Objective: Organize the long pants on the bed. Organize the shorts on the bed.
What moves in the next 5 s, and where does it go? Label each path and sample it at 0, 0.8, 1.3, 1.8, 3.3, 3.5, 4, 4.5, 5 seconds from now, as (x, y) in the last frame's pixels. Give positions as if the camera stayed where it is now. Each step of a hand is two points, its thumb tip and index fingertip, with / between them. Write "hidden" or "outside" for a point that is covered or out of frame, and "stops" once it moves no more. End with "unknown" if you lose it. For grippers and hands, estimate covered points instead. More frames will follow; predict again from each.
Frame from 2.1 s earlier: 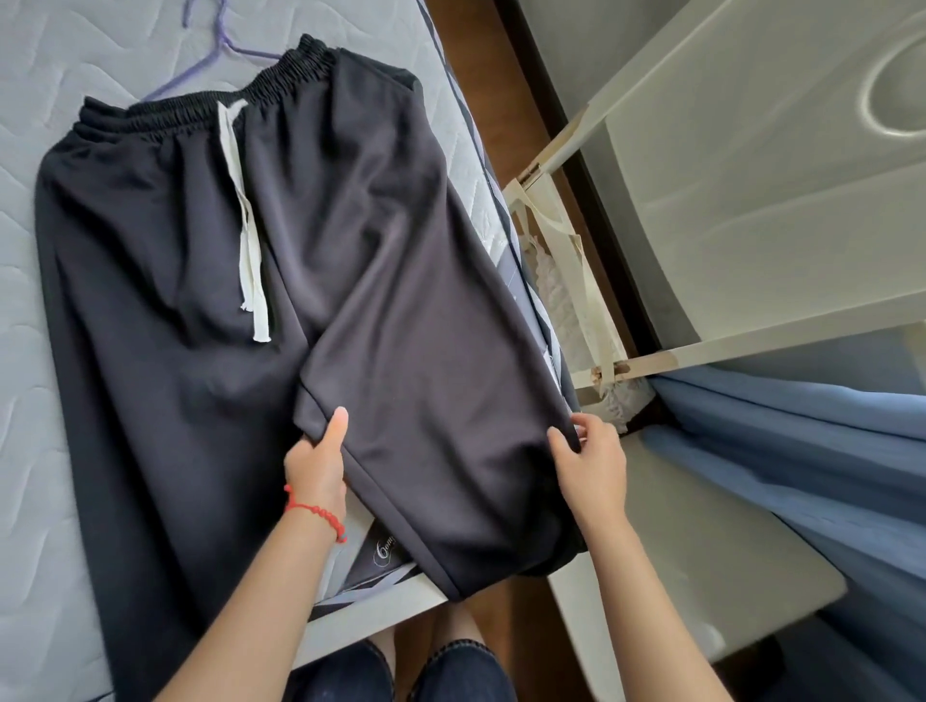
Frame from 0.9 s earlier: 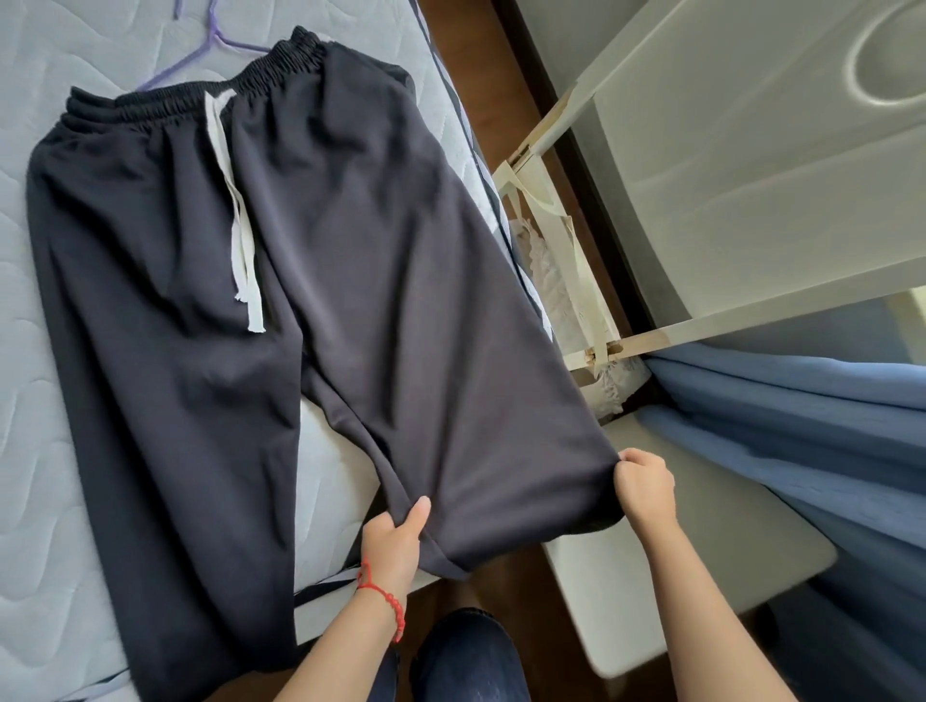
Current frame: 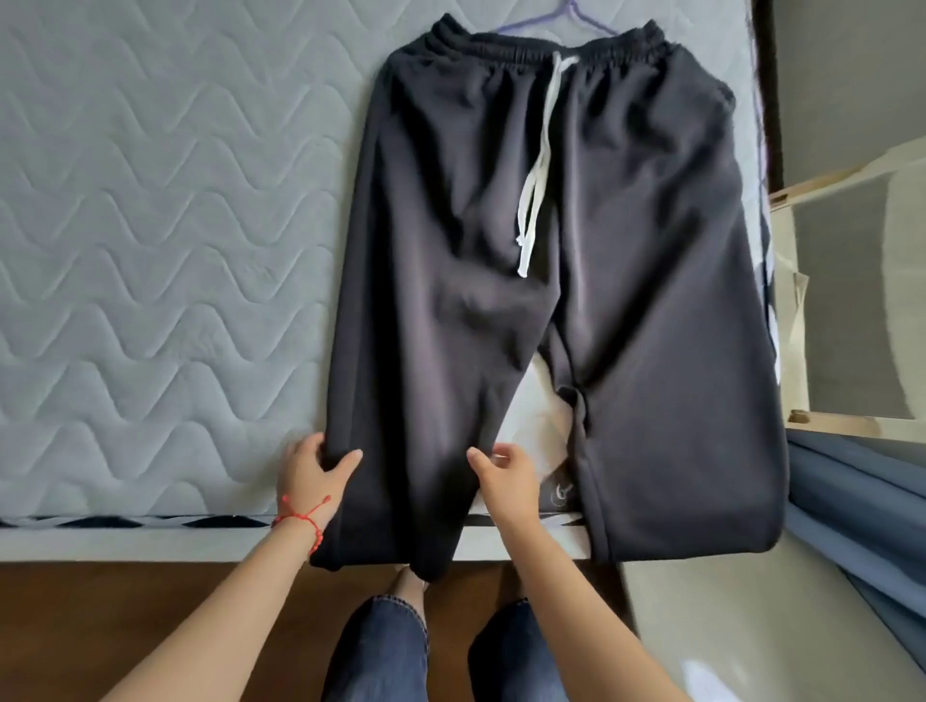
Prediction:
dark gray drawstring long pants on hanger: (557, 297) (548, 313) (556, 312) (206, 317) stops
left hand: (359, 450)/(338, 445) (320, 472)/(308, 458) (329, 431)/(310, 429) (266, 462)/(264, 461) outside outside outside outside outside
right hand: (472, 448)/(482, 449) (496, 472)/(497, 496) (507, 414)/(509, 426) (520, 456)/(528, 458) outside outside outside outside outside

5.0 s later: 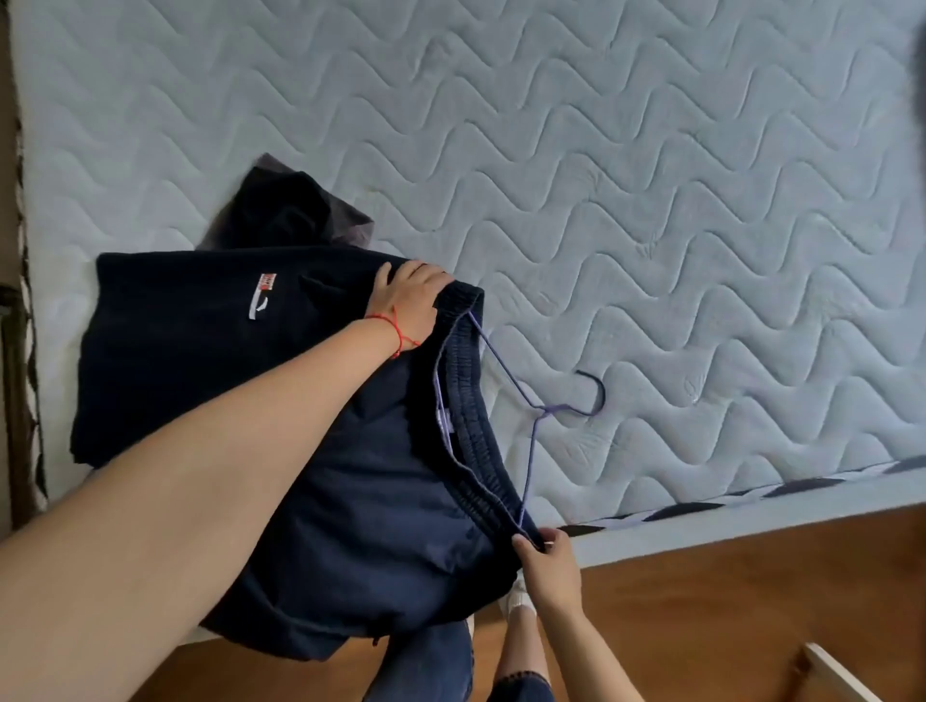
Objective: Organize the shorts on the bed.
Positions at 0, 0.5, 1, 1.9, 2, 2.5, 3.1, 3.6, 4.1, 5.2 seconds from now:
navy printed shorts on purple hanger: (326, 449) (322, 453) (379, 555) outside outside outside outside (851, 206) (729, 227) (781, 213)
left hand: (432, 302)/(451, 269) (422, 291)/(427, 281) (337, 226)/(373, 176) unknown
right hand: (512, 535)/(527, 535) (523, 539)/(524, 533) (643, 691)/outside unknown

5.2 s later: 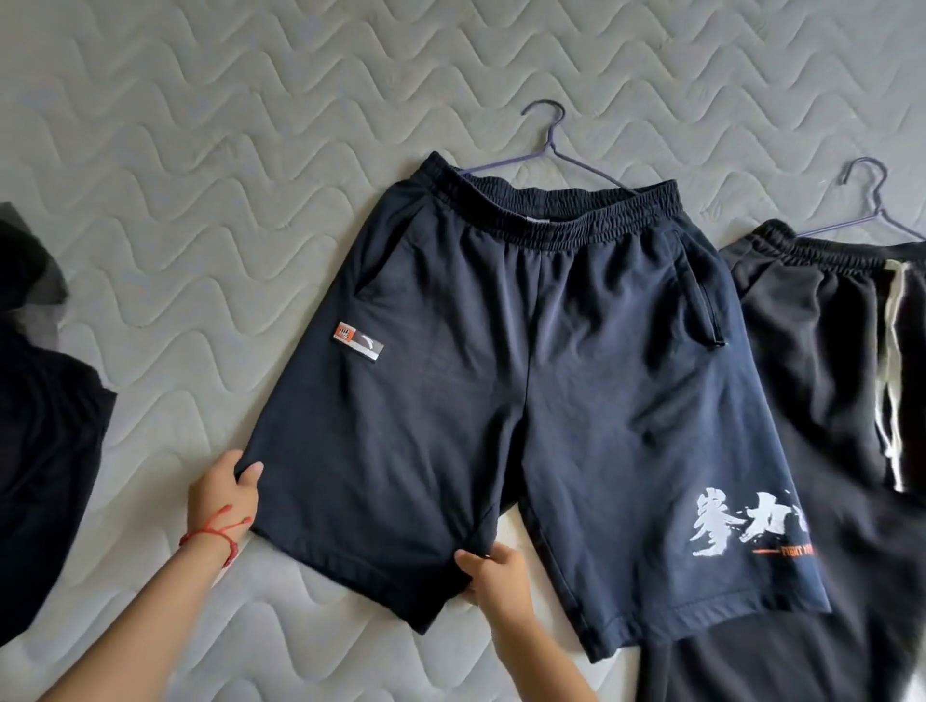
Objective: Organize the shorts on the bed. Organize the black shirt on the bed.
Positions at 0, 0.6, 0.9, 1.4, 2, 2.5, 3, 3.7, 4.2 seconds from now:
navy printed shorts on purple hanger: (524, 405) (532, 413) (532, 413) (517, 412) (520, 383) stops
black Li-Ning T-shirt on blue hanger: (40, 449) (40, 449) (40, 449) (40, 449) (40, 449) (40, 449) (40, 449) (40, 449) (43, 486)
left hand: (255, 467)/(241, 460) (343, 574)/(329, 557) (581, 626)/(561, 621) (552, 615)/(546, 643) outside outside outside outside outside
right hand: (453, 560)/(453, 563) (612, 594)/(590, 623) (764, 602)/(792, 608) (765, 605)/(759, 615) (623, 671)/(617, 686) (176, 686)/outside outside outside outside

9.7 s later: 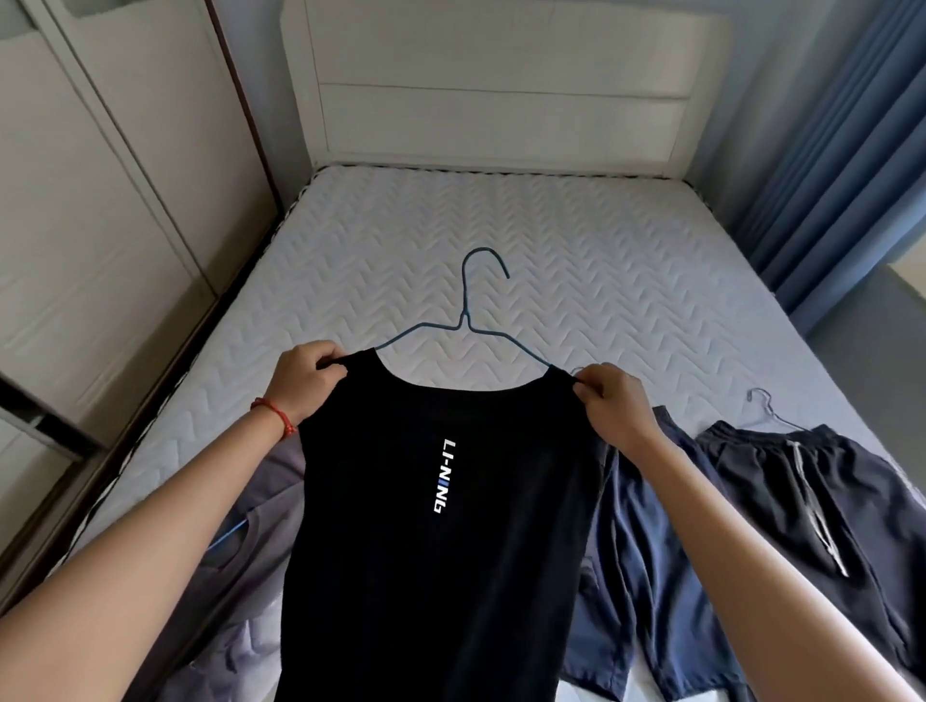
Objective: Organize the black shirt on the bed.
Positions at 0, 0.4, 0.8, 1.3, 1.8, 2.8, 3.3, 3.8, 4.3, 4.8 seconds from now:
black Li-Ning T-shirt on blue hanger: (434, 550) (447, 491) (445, 494) (446, 526) (446, 518) (444, 521) (450, 512) (444, 520) (448, 515) (443, 521)
left hand: (349, 364)/(350, 370) (376, 378)/(380, 376) (390, 388)/(392, 388) (463, 481)/(458, 465) (463, 490)/(460, 468) stops
right hand: (579, 386)/(570, 384) (537, 385)/(532, 383) (520, 401)/(518, 398) (570, 444)/(573, 441) (557, 465)/(566, 469) (551, 476)/(571, 467) (584, 476)/(583, 476) (611, 498)/(632, 505) (638, 484)/(643, 475) (605, 505)/(609, 514)

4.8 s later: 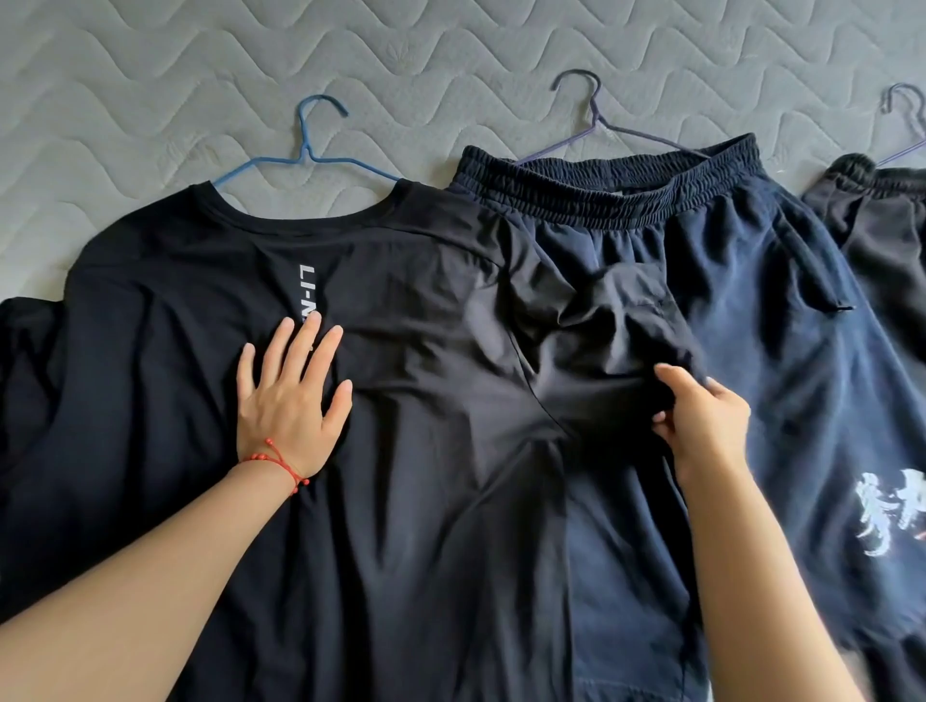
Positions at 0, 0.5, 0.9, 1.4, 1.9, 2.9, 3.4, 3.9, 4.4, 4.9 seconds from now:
black Li-Ning T-shirt on blue hanger: (311, 456) (313, 455) (310, 451) (316, 463) (316, 458) (306, 465) (321, 467) (329, 457) (351, 460) (351, 460)
left hand: (344, 381)/(333, 332) (343, 380)/(332, 331) (341, 380)/(331, 332) (345, 388)/(337, 335) (5, 327)/outside outside outside outside (23, 417)/(25, 362) outside
right hand: (655, 367)/(672, 388) (566, 332)/(596, 295) (607, 270)/(634, 254) (408, 324)/(443, 280) (306, 388)/(325, 344) (304, 392)/(328, 345) (306, 392)/(328, 344) (310, 391)/(331, 346) (311, 393)/(332, 348) (295, 396)/(321, 347)

